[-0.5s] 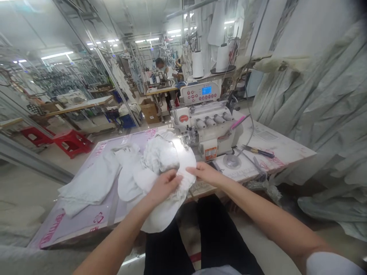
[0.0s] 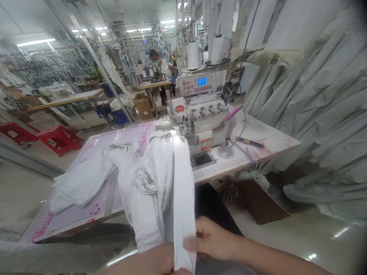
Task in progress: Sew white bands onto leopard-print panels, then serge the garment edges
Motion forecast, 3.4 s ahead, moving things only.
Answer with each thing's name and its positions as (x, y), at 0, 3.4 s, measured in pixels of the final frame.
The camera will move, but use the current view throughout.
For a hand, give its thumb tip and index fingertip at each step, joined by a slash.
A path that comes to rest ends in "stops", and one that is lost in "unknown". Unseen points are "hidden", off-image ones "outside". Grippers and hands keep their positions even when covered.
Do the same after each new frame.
white garment with waistband: (140, 183) (138, 175)
right hand: (187, 250)/(190, 260) (185, 214)/(197, 222)

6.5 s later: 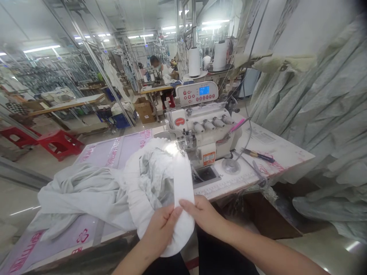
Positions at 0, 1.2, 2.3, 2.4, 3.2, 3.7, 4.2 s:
white garment with waistband: (132, 195) (140, 218) (140, 192) (139, 191) (139, 219) (135, 207) (141, 192)
right hand: (180, 201)/(183, 213) outside (190, 230)/(200, 245) (188, 221)/(197, 235) outside (191, 274)/outside (187, 210)/(194, 223)

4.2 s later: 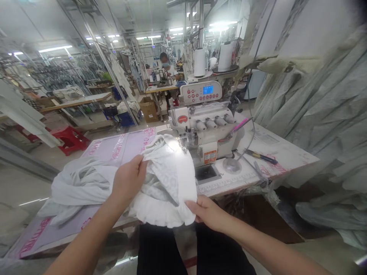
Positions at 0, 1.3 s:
white garment with waistband: (143, 183) (115, 180)
left hand: (145, 160)/(142, 167) (163, 180)/(161, 163)
right hand: (186, 202)/(192, 215) (247, 160)/(249, 162)

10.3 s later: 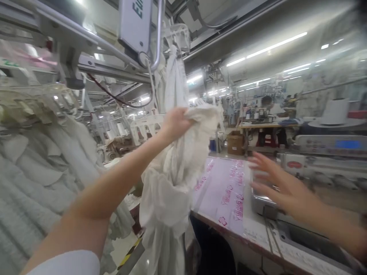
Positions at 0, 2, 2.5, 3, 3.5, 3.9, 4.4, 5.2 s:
white garment with waistband: (175, 164) (191, 91) (191, 91) (191, 91) (191, 91) (191, 91) (191, 91) hidden
white leopard-print garment with waistband: hidden (231, 182) (211, 181) (210, 188) (212, 182) (230, 186) (241, 183) (234, 181)
right hand: (240, 171)/(246, 145) (258, 199)/(264, 205) (249, 198)/(257, 209) (241, 206)/(253, 213) (235, 195)/(241, 202) (282, 217)/(278, 228) (289, 201)/(286, 209) (292, 201)/(301, 217)

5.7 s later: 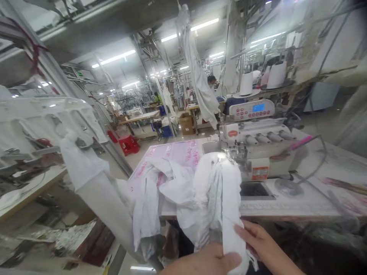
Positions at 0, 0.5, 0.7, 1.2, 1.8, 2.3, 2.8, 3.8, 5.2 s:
white leopard-print garment with waistband: (189, 195) (192, 205) (195, 201) (195, 206) (192, 200) (198, 192) (200, 180) (195, 205) (195, 187)
right hand: (235, 231)/(230, 241) (232, 243)/(239, 260) outside outside (241, 257)/outside (241, 247)/(252, 261) (238, 205)/(249, 219) (243, 261)/outside (238, 202)/(249, 224)

